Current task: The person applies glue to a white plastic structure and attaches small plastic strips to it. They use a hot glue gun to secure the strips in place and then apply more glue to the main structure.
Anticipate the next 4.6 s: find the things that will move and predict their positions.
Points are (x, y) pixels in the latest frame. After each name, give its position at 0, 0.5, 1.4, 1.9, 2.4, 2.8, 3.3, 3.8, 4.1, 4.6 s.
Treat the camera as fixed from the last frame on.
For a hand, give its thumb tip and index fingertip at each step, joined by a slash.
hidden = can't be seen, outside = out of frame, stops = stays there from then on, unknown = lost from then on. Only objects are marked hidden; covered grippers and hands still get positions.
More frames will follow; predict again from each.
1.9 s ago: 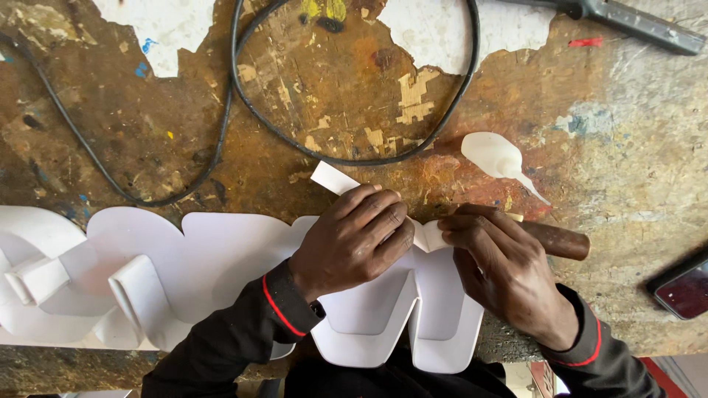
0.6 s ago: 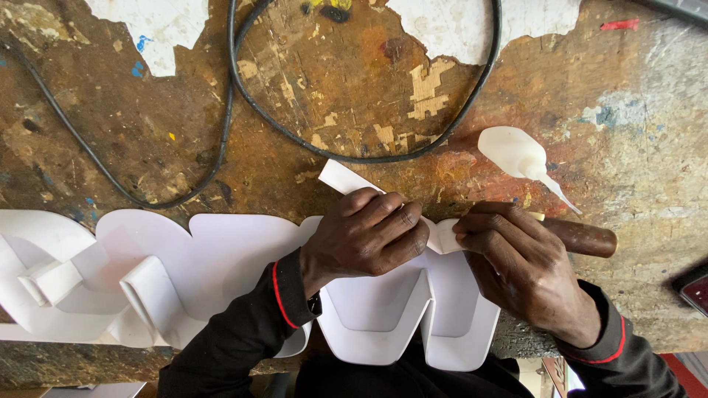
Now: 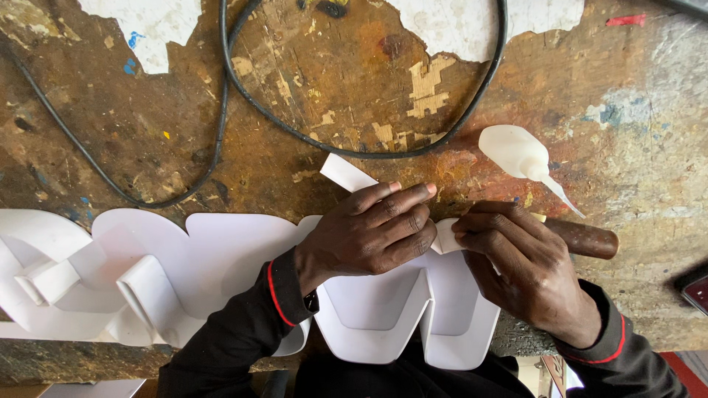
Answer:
short white plastic strip: (440, 235) (437, 246) (429, 239) (431, 242) (430, 236) (427, 225) (427, 236) (427, 245) (423, 254) (420, 251)
left hand: (424, 232)/(426, 229) (417, 220)/(429, 224) (435, 226)/(429, 219) (434, 228)/(428, 222) (434, 233)/(428, 226) (427, 230)/(434, 225) (419, 230)/(427, 239) (423, 237)/(417, 247) (418, 243)/(418, 258) (411, 229)/(428, 228)
right hand: (465, 243)/(461, 246) (458, 250)/(448, 252) (445, 265)/(443, 263) (466, 264)/(447, 265) (450, 258)/(457, 248) (432, 232)/(460, 226) (464, 246)/(451, 239) (465, 251)/(446, 249) (466, 259)/(446, 258) (478, 282)/(453, 264)

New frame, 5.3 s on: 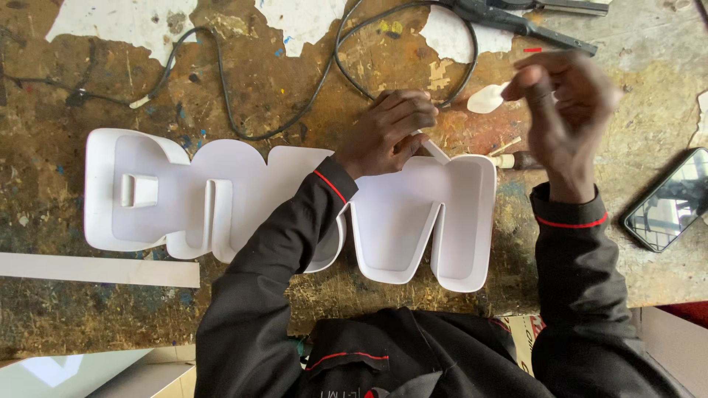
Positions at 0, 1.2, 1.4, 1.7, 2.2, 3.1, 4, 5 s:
short white plastic strip: (433, 149) (412, 119) (412, 121) (414, 120) (415, 120) (414, 120) stops
black corded heating tongs: (509, 18) (500, 5) stops
brown cylinder with cream tip: (520, 160) (520, 160) (520, 160) (544, 168) (528, 181) stops
left hand: (423, 132)/(434, 125) (455, 171)/(457, 175) (451, 170)/(456, 171) (459, 177)/(456, 171) (463, 179)/(453, 174) (459, 175)/(451, 173) (454, 156)/(444, 164) (451, 159)/(446, 167)

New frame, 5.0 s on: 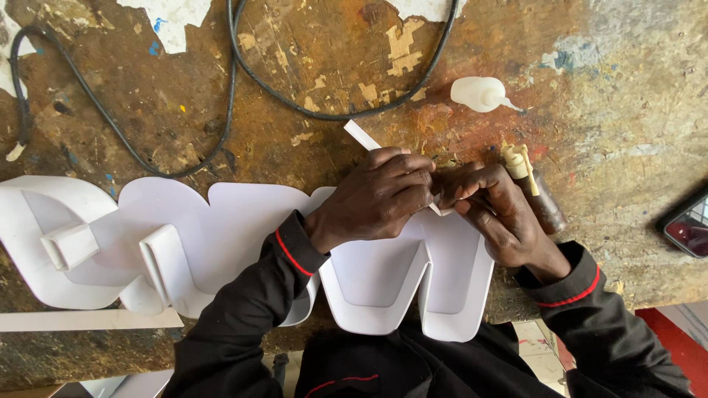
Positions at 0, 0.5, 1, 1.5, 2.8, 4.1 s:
left hand: (429, 189)/(423, 203) (438, 206)/(422, 200) (439, 206)/(423, 199) (441, 216)/(427, 201) (445, 229)/(426, 201) (447, 224)/(423, 200)
right hand: (458, 207)/(456, 199) (459, 206)/(453, 197) (459, 200)/(454, 191) (461, 196)/(456, 187) stops

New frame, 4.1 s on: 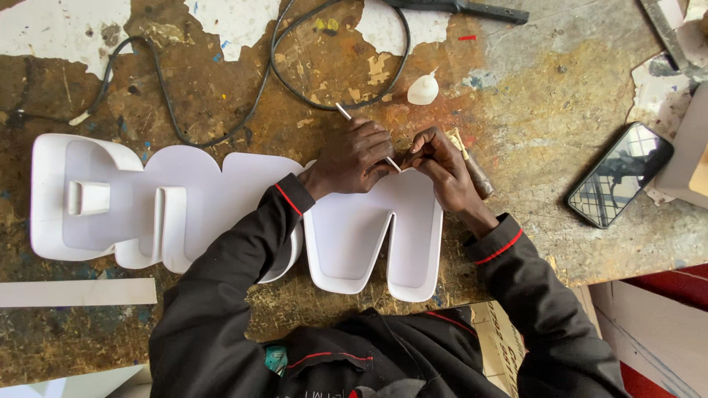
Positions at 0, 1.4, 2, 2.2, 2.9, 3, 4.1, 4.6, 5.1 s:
black corded heating tongs: (459, 7) (459, 7) (459, 7) (459, 7) (459, 7) (459, 7) (459, 7) outside (540, 62)
left hand: (402, 174)/(386, 160) (399, 175)/(387, 158) (404, 179)/(396, 163) (404, 179)/(395, 163) (404, 181)/(401, 156) (403, 181)/(401, 157) (401, 176)/(393, 159) (402, 168)/(398, 157) (414, 143)/(404, 135)
right hand: (415, 161)/(413, 153) (412, 159)/(410, 151) (422, 166)/(422, 159) (420, 166)/(419, 160) (417, 166)/(414, 163) (416, 166)/(413, 163) (469, 63)/(463, 51) outside (529, 84)/(570, 24)

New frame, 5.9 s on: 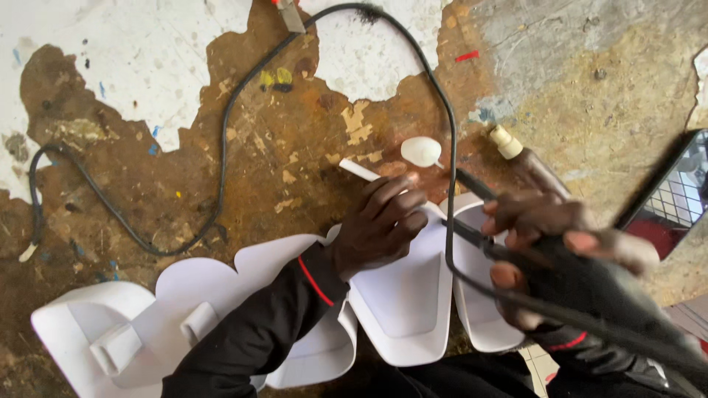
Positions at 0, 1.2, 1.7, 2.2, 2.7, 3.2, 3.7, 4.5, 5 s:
black corded heating tongs: (559, 271) outside (401, 395) (419, 308) (412, 306) (421, 291) (418, 291) (408, 282) (408, 288)
left hand: (405, 217)/(420, 218) (403, 213)/(428, 208) (438, 233)/(427, 208) (432, 220)/(424, 207) (415, 212)/(421, 211) (414, 209)/(422, 208) (417, 209)/(423, 209) (411, 208)/(425, 208) (423, 213)/(424, 209)
right hand: (509, 279)/(589, 248) (474, 309)/(523, 298) (479, 310)/(535, 293) (475, 291)/(529, 273) (472, 287)/(523, 265) (475, 288)/(526, 263) (464, 286)/(510, 257) (447, 281)/(475, 248) (450, 285)/(495, 267)

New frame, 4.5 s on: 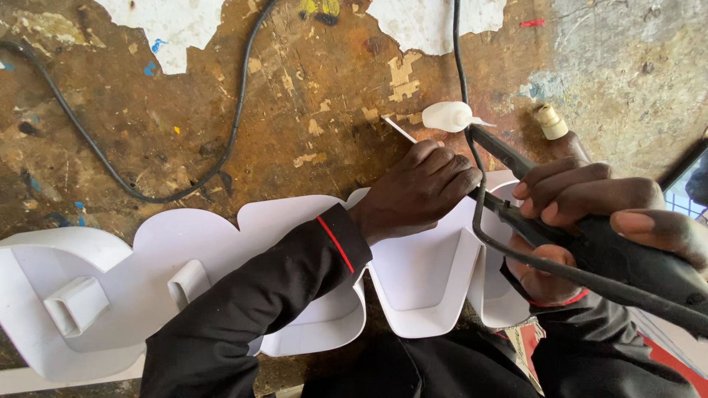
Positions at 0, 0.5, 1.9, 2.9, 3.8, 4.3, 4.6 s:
black corded heating tongs: (575, 235) (579, 242) (573, 225) (587, 249) (591, 236) (585, 231) (575, 226)
left hand: (456, 174)/(469, 176) (469, 181)/(469, 177) (456, 173)/(461, 178) (464, 195)/(472, 174) (456, 188)/(463, 179) stops
right hand: (549, 247)/(564, 216) (555, 251)/(616, 233) (562, 240)/(599, 211) (588, 279)/(609, 247) (570, 252)/(603, 220) (560, 243)/(596, 207) (559, 243)/(589, 213)

